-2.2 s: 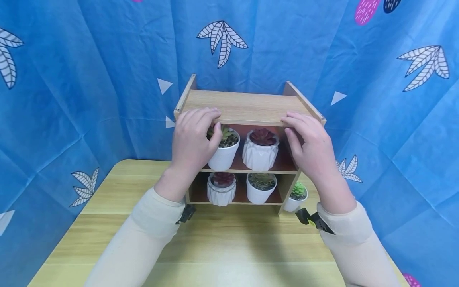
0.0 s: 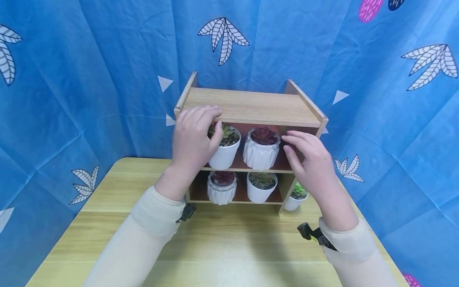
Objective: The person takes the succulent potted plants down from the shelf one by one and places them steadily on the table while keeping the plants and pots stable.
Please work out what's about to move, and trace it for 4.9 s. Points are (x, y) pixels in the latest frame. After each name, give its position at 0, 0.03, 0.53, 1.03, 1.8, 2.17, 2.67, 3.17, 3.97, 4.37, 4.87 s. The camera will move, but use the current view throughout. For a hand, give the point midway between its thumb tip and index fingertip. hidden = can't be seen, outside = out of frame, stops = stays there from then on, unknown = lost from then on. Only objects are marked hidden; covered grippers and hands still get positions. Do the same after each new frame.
right hand: (282, 142) (282, 142) (277, 144) (273, 143) (270, 140) (267, 140) (264, 138) stops

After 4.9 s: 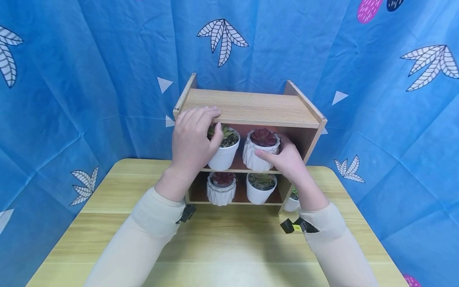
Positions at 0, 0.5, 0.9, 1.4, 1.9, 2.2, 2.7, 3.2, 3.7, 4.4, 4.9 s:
red succulent in ribbed white pot: (261, 150) (262, 152) (264, 154) (266, 157) (270, 161) (273, 164) (280, 168) (289, 171) (298, 174) (305, 175) (312, 177)
right hand: (261, 140) (264, 143) (264, 145) (266, 148) (270, 152) (273, 155) (281, 159) (289, 162) (299, 164) (307, 166) (314, 168)

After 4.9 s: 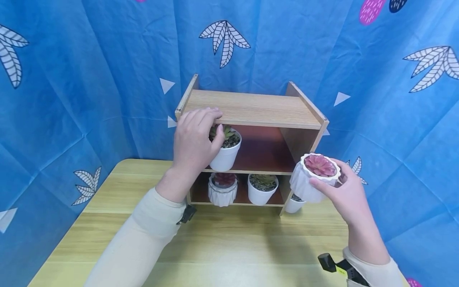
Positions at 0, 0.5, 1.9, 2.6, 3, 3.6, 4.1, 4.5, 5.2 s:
red succulent in ribbed white pot: (314, 178) (318, 179) (330, 180) (334, 182) (333, 185) (331, 189) (330, 191) (328, 193) (327, 195)
right hand: (316, 169) (321, 170) (335, 173) (336, 177) (335, 180) (332, 184) (331, 187) (331, 189) (330, 191)

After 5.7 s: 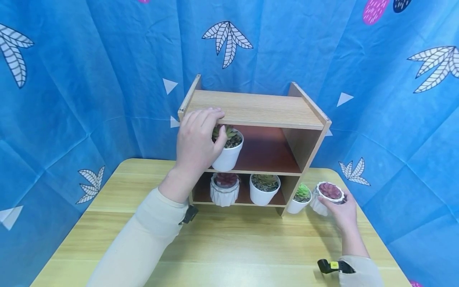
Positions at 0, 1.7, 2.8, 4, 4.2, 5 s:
right hand: (327, 194) (322, 200) (322, 199) (320, 201) (325, 201) (329, 199)

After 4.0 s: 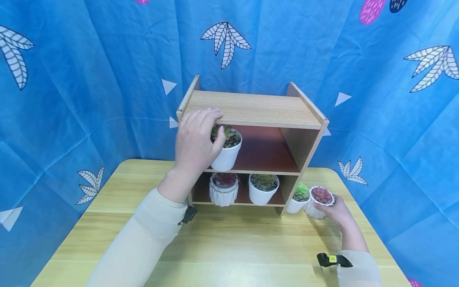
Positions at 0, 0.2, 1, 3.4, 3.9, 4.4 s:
right hand: (318, 200) (323, 200) (328, 198) (329, 183) (329, 176) (328, 169)

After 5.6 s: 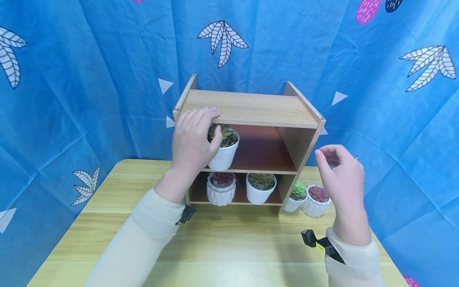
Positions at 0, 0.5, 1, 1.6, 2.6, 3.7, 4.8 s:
right hand: (317, 150) (311, 145) (303, 139) (294, 128) (277, 117) (273, 118) (273, 118)

